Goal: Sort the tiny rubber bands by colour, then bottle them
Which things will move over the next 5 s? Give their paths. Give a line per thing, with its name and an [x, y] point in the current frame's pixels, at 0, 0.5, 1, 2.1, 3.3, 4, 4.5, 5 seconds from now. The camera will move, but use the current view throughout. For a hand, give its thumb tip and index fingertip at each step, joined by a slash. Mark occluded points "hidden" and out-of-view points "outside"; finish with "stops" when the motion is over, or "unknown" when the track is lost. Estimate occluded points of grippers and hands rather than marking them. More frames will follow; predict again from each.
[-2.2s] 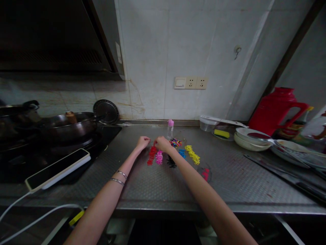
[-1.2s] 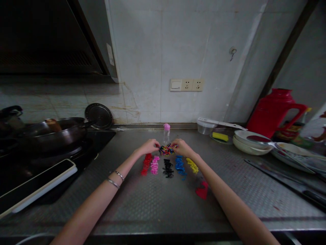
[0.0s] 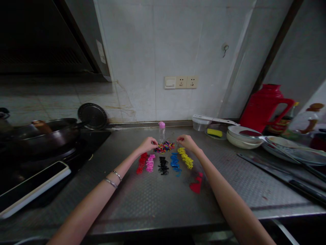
yellow rubber band: [158, 145] [181, 150] hidden hidden hidden hidden hidden hidden
red rubber band: hidden hidden hidden hidden hidden hidden [157, 151] [150, 150]
left hand: [158, 146]/[158, 146] [180, 150]/[182, 150] [161, 144]/[162, 144] [144, 145]/[145, 145] [144, 148]/[145, 148] [154, 151]/[155, 151] [156, 153]/[158, 154] [149, 151]/[151, 152]
right hand: [179, 142]/[176, 141] [183, 141]/[181, 140] [179, 145]/[176, 143] [165, 153]/[161, 154] [183, 145]/[178, 143] [187, 147]/[182, 146] stops

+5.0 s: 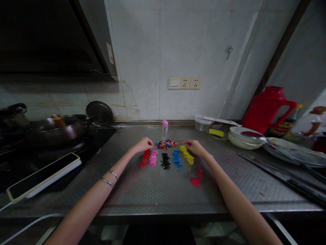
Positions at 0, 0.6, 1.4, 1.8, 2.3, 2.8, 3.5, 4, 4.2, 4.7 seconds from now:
pink rubber band: hidden hidden [172, 144] [173, 144] [174, 143] [156, 147] hidden hidden hidden hidden
red rubber band: hidden hidden hidden hidden hidden hidden hidden [157, 145] [155, 145] [148, 145]
left hand: [153, 147]/[154, 148] [148, 145]/[150, 146] [146, 145]/[147, 146] [146, 145]/[147, 146] [145, 145]/[147, 146] [145, 145]/[147, 146] [152, 146]/[153, 147] [156, 147]/[157, 148] [153, 145]/[154, 145] [146, 146]/[147, 146]
right hand: [188, 146]/[184, 144] [185, 145]/[181, 144] [175, 146]/[172, 146] [175, 145]/[174, 146] [175, 142]/[175, 143] [158, 148]/[157, 149] [174, 145]/[173, 145] stops

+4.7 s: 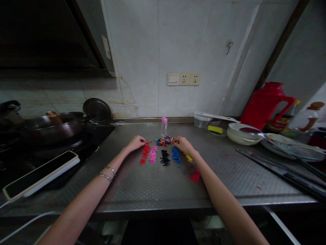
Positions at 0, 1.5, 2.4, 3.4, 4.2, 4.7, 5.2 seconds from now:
left hand: [145, 143]/[146, 144] [148, 142]/[148, 143] [143, 139]/[143, 141] [141, 139]/[143, 141] [141, 140]/[143, 141] [142, 140]/[143, 143] [157, 143]/[158, 141]
right hand: [175, 143]/[172, 143] [175, 144]/[173, 144] [171, 146]/[169, 146] [165, 143]/[165, 144] [157, 143]/[156, 143] [177, 139]/[176, 140] [177, 141]/[177, 142]

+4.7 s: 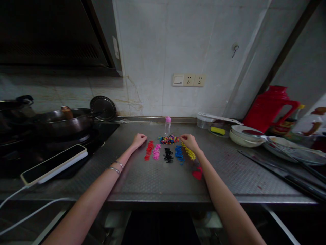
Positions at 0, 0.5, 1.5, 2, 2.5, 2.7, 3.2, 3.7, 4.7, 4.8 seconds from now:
blue rubber band: hidden hidden hidden [161, 139] [171, 136] [177, 140] hidden hidden hidden hidden
left hand: [146, 138]/[147, 140] [160, 140]/[162, 139] [163, 139]/[165, 139] [161, 140]/[162, 141] [170, 137]/[171, 139] [175, 141]/[176, 143] [174, 140]/[174, 142] [153, 136]/[154, 138] [151, 139]/[153, 140] [151, 138]/[153, 140]

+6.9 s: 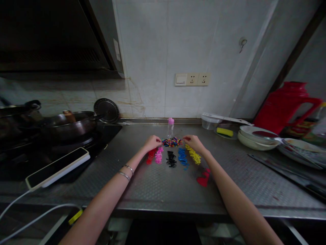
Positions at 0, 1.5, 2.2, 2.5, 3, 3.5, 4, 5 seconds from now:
red rubber band: hidden [171, 138] [162, 140] [154, 141] [154, 142] hidden hidden hidden
left hand: [162, 143]/[162, 144] [170, 139]/[172, 139] [161, 139]/[161, 141] [153, 140]/[154, 142] [152, 141]/[154, 142] [150, 141]/[151, 141] stops
right hand: [185, 140]/[182, 139] [171, 142]/[170, 136] [177, 141]/[175, 139] [183, 146]/[180, 145] [187, 141]/[183, 142] [183, 144]/[179, 143] [185, 140]/[182, 138] [170, 139]/[168, 136]

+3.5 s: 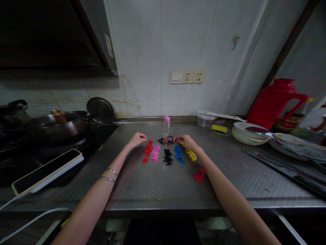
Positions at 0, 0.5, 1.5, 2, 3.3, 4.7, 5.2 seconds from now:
red rubber band: hidden hidden hidden hidden [161, 139] [149, 140] [149, 141]
left hand: [146, 140]/[148, 140] [146, 140]/[147, 140] [146, 141]/[147, 142] [153, 141]/[155, 142] [161, 141]/[162, 141] [148, 140]/[149, 142] [148, 143]/[150, 143]
right hand: [179, 142]/[176, 141] [181, 138]/[178, 136] [167, 137]/[164, 135] [184, 141]/[181, 139] [171, 142]/[168, 136] [169, 146]/[167, 146] [168, 140]/[168, 141]

